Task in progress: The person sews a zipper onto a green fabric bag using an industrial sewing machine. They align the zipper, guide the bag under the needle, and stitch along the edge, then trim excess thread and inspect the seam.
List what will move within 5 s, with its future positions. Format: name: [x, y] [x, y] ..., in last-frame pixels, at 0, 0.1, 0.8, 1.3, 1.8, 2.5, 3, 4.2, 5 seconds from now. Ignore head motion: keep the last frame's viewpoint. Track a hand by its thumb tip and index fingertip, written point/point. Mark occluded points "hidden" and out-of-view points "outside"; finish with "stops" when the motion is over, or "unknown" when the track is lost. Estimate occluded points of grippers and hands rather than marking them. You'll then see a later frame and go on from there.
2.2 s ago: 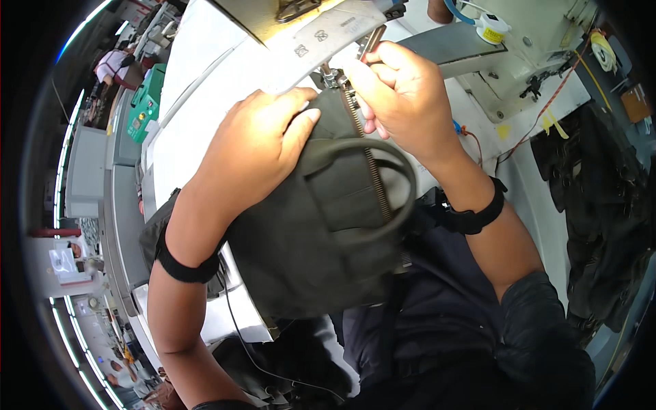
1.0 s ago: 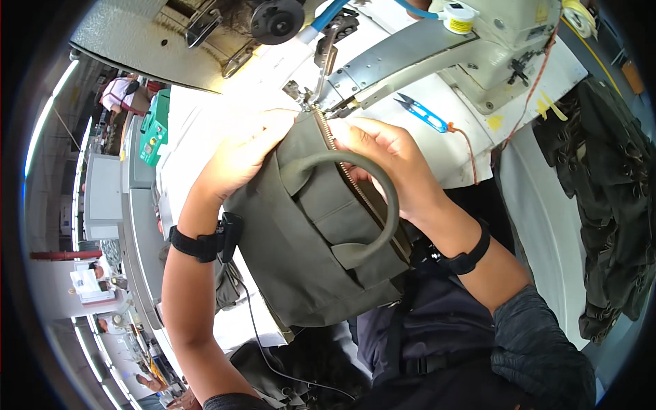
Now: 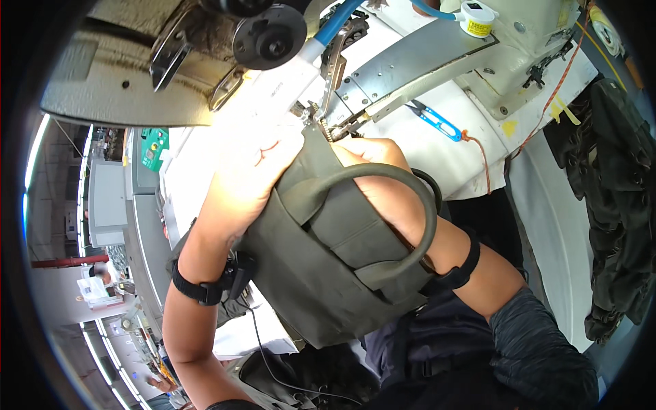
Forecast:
left hand: [292, 144]/[299, 137] [294, 138]/[302, 135] [316, 157]/[290, 165] [302, 150]/[301, 156] [278, 154]/[275, 157] [295, 144]/[291, 136] [311, 137]/[311, 136] [309, 136]/[303, 144] [311, 128]/[314, 103]
right hand: [325, 150]/[336, 176] [324, 149]/[346, 171] [319, 152]/[334, 166] [320, 141]/[336, 160] [306, 139]/[328, 166] [326, 150]/[327, 157] [333, 150]/[325, 148] [369, 186]/[369, 196] [374, 195]/[378, 201]

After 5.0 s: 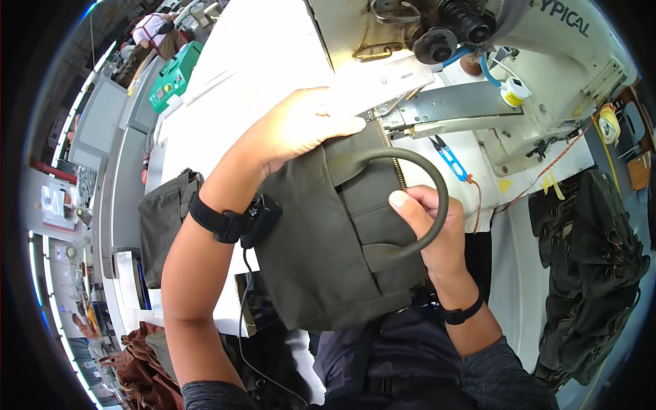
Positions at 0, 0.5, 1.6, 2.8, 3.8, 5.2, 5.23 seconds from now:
olive green fabric bag with zipper: [336, 225] [329, 218] [347, 206] [342, 205] [339, 229] [344, 213] [345, 206]
left hand: [363, 124]/[368, 106] [350, 106]/[351, 97] [367, 91]/[369, 99] [327, 86]/[320, 67] [366, 258]/[379, 263] [347, 230]/[356, 192] [322, 231]/[323, 200]
right hand: [393, 199]/[392, 206] [387, 175]/[388, 185] [397, 157]/[400, 178] [405, 206]/[398, 212] [394, 241]/[385, 265] [390, 243]/[400, 265] [389, 245]/[399, 266]

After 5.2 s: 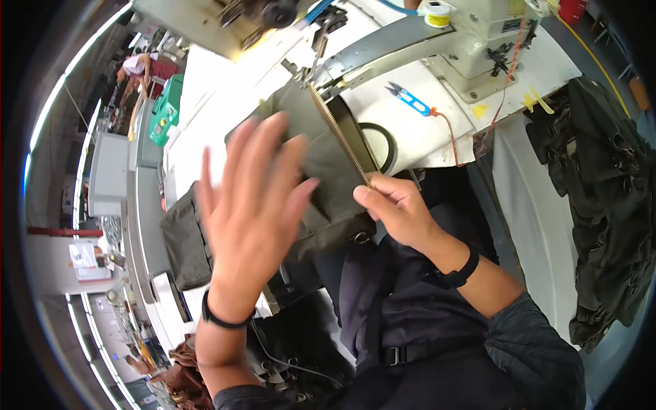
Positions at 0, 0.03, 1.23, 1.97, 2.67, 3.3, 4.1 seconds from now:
olive green fabric bag with zipper: [308, 174] [306, 168] [296, 155] [294, 147] [299, 163] [289, 159] [299, 146]
left hand: [302, 184]/[292, 147] [282, 191]/[268, 162] [349, 196]/[319, 150] [349, 182]/[314, 140] [343, 207]/[339, 192] [338, 203]/[341, 197] [339, 204]/[310, 138]
right hand: [357, 191]/[377, 211] [356, 192]/[376, 212] [366, 196]/[371, 216] [356, 189]/[375, 212] [352, 175]/[380, 202] [334, 161]/[362, 189] [341, 159]/[323, 146]

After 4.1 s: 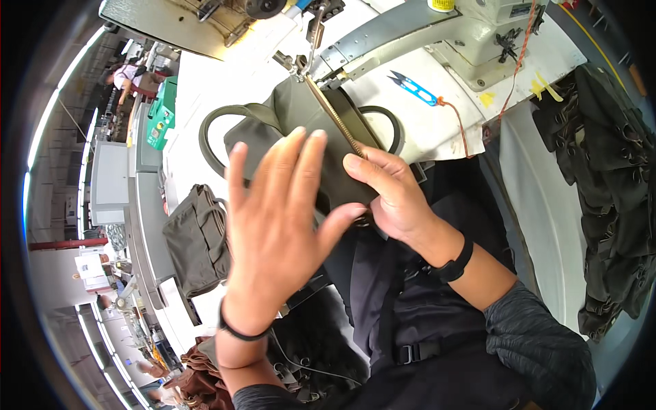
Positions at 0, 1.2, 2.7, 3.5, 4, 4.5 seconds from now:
olive green fabric bag with zipper: [302, 143] [289, 133] [303, 128] [279, 130] [274, 128] [270, 129]
left hand: [348, 205]/[314, 134] [370, 182]/[313, 110] [328, 155]/[313, 100] [323, 150]/[323, 141] [322, 151]/[321, 117] [325, 151]/[325, 114]
right hand: [349, 155]/[328, 141] [343, 145]/[323, 146] [342, 108]/[332, 128] [328, 126]/[344, 153] [332, 133]/[329, 153] [334, 136]/[341, 157]

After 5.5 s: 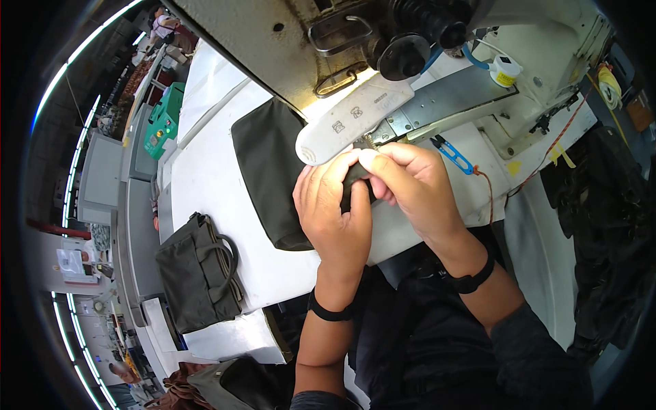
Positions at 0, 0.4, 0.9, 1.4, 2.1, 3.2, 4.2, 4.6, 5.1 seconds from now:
olive green fabric bag with zipper: [287, 174] [293, 171] [288, 171] [283, 167] [286, 164] [283, 169] [351, 233] [350, 245] [357, 251]
left hand: [353, 178]/[353, 154] [351, 168]/[357, 154] [352, 173]/[358, 159] [349, 163]/[353, 149] [347, 153]/[348, 144] [338, 147]/[343, 138] [352, 172]/[327, 154] [349, 144]/[344, 152] [345, 156]/[343, 153]
right hand: [369, 156]/[366, 179] [387, 144]/[368, 171] [377, 157]/[365, 174] [374, 147]/[363, 165] [387, 122]/[378, 138] [370, 117]/[370, 132] [375, 118]/[369, 128] [410, 156]/[392, 155] [386, 168]/[368, 166]

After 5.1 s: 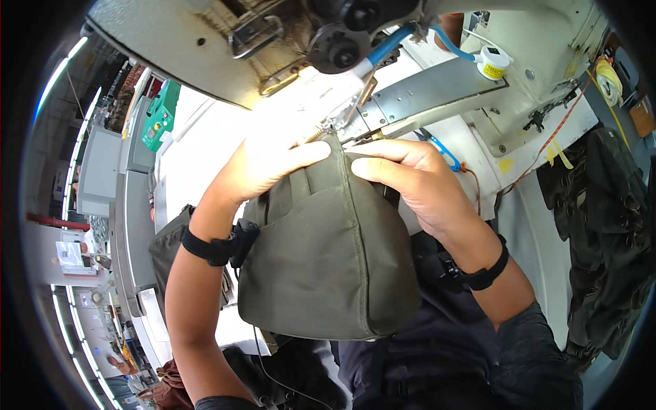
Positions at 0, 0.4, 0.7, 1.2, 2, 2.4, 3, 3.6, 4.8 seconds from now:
olive green fabric bag with zipper: [330, 246] [332, 243] [330, 237] [350, 233] [350, 230] [353, 227] [356, 229] [351, 222] [317, 213]
left hand: [322, 150]/[322, 146] [329, 147]/[328, 129] [325, 142]/[327, 119] [345, 153]/[338, 115] [339, 151]/[327, 106] [332, 148]/[315, 132] [321, 151]/[298, 142] [321, 136]/[309, 111] [296, 235]/[296, 155]
right hand: [358, 163]/[341, 160] [364, 155]/[348, 155] [360, 154]/[352, 152] [371, 135]/[368, 116] [370, 122]/[368, 114] [370, 123]/[367, 116] [366, 123]/[365, 116] [363, 120]/[369, 109] [344, 186]/[357, 170]

